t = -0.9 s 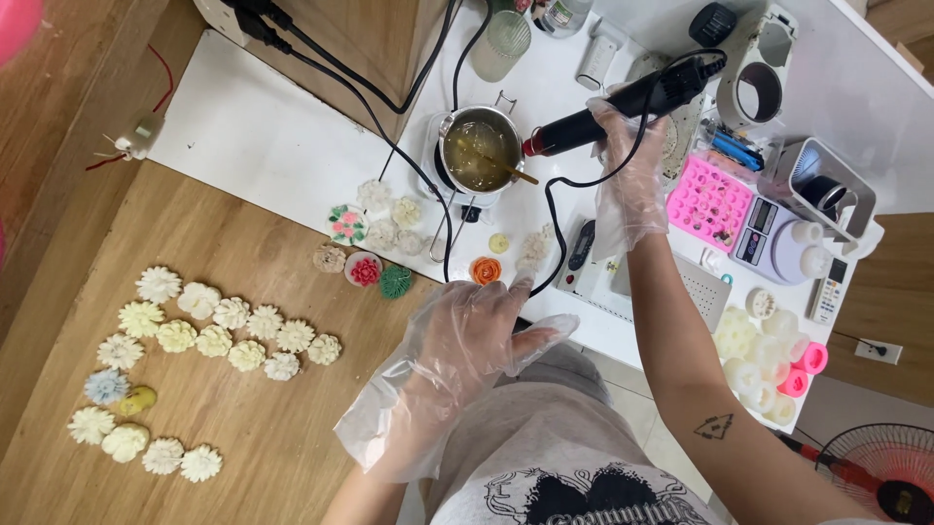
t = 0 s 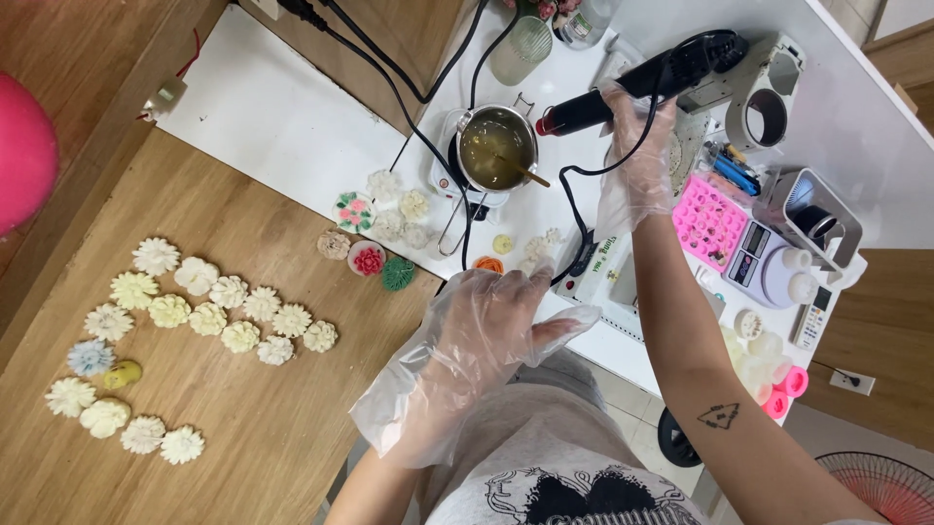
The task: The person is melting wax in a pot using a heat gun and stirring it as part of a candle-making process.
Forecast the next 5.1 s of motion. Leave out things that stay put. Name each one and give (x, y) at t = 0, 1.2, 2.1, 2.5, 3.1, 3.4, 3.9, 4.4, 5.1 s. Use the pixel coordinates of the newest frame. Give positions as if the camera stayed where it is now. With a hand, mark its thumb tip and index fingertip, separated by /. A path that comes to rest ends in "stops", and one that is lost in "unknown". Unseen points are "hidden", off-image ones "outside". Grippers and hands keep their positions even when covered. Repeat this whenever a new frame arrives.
black heat gun with red nozzle: (638, 86) (633, 91) (615, 93) (598, 92) (589, 74) (595, 66) (604, 57) (578, 49) (571, 81)
left hand: (573, 325)/(540, 270) (586, 337)/(546, 271) (588, 331)/(553, 266) (585, 327)/(549, 264) (587, 322)/(548, 260) (588, 321)/(547, 257) (592, 310)/(548, 252) (591, 301)/(549, 241) (597, 294)/(557, 236)
right hand: (610, 92)/(629, 79) (601, 103)/(621, 92) (580, 101)/(606, 79) (564, 105)/(583, 83) (555, 85)/(576, 61) (566, 76)/(589, 51) (592, 56)/(607, 46) (554, 53)/(572, 39) (536, 90)/(554, 70)

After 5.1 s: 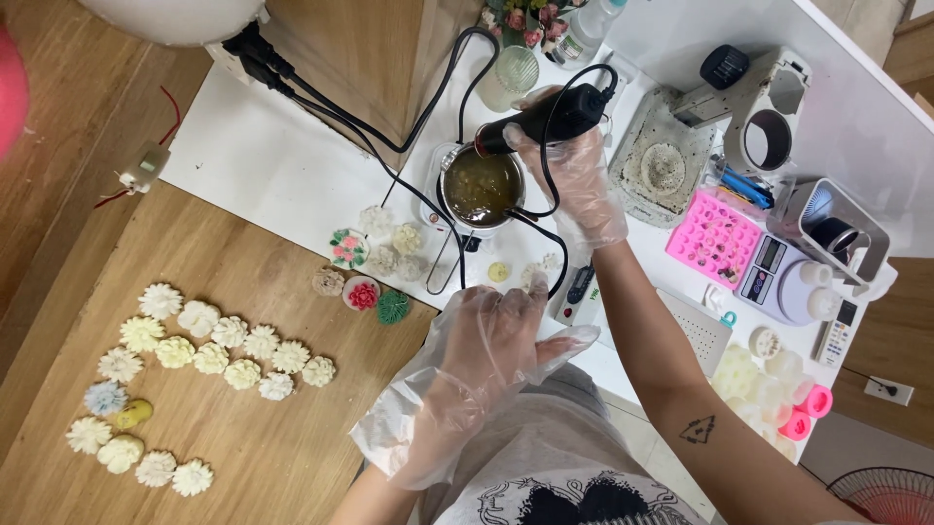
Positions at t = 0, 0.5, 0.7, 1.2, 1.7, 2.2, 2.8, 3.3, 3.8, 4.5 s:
black heat gun with red nozzle: (543, 122) (546, 124) (541, 129) (548, 129) (552, 140) (449, 311) (398, 303) (450, 333) (281, 186) (244, 144)
left hand: (575, 339)/(533, 280) (570, 342)/(530, 284) (566, 346)/(527, 285) (572, 344)/(527, 282) (556, 319)/(524, 263) (420, 246)/(464, 247) (339, 288)/(379, 277) (457, 307)/(420, 292) (299, 203)/(293, 162) (249, 166)/(239, 115)
right hand: (508, 132)/(524, 112) (511, 136)/(528, 115) (508, 139)/(525, 117) (511, 138)/(528, 118) (520, 147)/(540, 124) (452, 363)/(439, 323) (485, 336)/(504, 291) (542, 300)/(562, 242) (567, 290)/(591, 240) (599, 310)/(619, 280)

